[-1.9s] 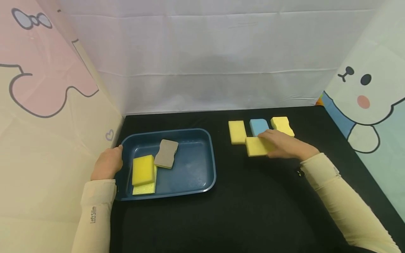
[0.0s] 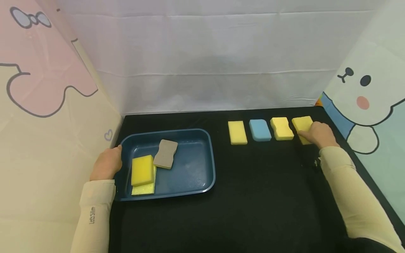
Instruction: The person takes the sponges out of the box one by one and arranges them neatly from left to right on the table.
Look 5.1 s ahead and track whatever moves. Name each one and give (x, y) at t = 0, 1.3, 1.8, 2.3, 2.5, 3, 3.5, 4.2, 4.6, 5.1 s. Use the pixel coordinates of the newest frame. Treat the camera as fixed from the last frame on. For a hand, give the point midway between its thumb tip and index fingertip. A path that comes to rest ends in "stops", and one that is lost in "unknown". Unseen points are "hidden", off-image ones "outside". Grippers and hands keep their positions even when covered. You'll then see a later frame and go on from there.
right hand: (306, 132) (305, 130) (309, 129) (304, 133) (298, 132) (269, 129) (227, 132) (191, 138) (176, 145) (167, 151)

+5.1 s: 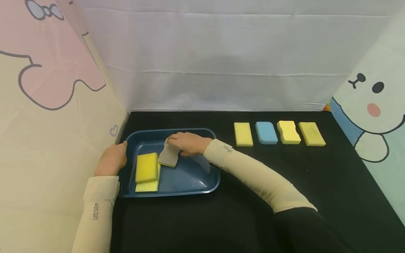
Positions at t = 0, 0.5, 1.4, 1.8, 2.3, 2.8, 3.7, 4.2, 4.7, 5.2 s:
gray wavy-edged sponge: (170, 153) (170, 153) (174, 153) (189, 147) (209, 144) (230, 143) (247, 154) (246, 159) stops
right hand: (173, 149) (167, 152) (172, 151) (189, 147) (210, 143) (232, 143) (247, 152) (245, 157) (245, 159) (249, 155)

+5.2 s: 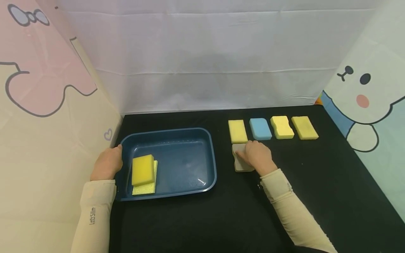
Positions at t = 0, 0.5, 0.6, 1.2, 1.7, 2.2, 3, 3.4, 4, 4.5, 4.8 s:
thick bright yellow sponge: (143, 170) (143, 170) (143, 170) (143, 170) (143, 170) (143, 170) (143, 171) (144, 170) (162, 164) (192, 157) (212, 152)
right hand: (244, 152) (241, 149) (238, 149) (205, 148) (171, 155) (144, 165) (138, 172) (138, 171) (157, 165) (188, 157) (208, 152)

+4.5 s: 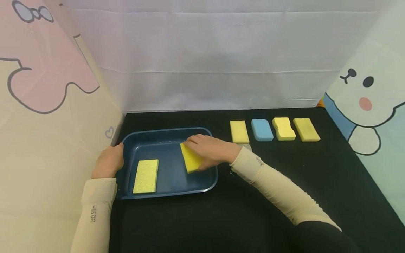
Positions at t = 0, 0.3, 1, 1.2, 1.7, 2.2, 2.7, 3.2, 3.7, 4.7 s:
thick bright yellow sponge: (194, 157) (213, 152) (259, 151) (267, 153) (269, 156) stops
right hand: (189, 156) (209, 152) (256, 150) (263, 152) (266, 156) (266, 157) (267, 156) (256, 154) (229, 152) (164, 163)

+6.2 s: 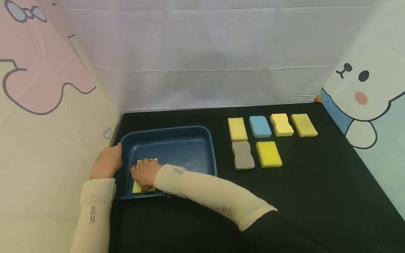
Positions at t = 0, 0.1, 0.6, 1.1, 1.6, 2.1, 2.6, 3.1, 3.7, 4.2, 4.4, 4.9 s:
flat pale yellow porous sponge: (145, 176) (145, 176) (144, 176) (145, 176) (145, 176) (153, 173) (177, 165) (214, 159) (256, 153) (288, 146) (296, 148) (294, 153)
right hand: (137, 182) (138, 183) (141, 180) (142, 178) (141, 180) (151, 176) (177, 167) (213, 161) (254, 155) (287, 149) (294, 150) (291, 154)

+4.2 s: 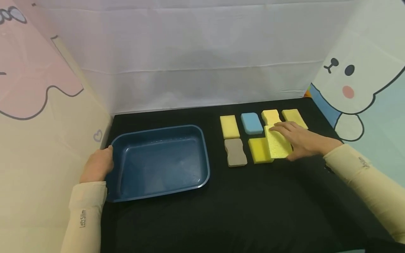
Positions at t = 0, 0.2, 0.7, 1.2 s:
flat pale yellow porous sponge: (279, 142) (287, 144) (285, 148) (285, 149)
right hand: (277, 145) (284, 145) (283, 149) (281, 152)

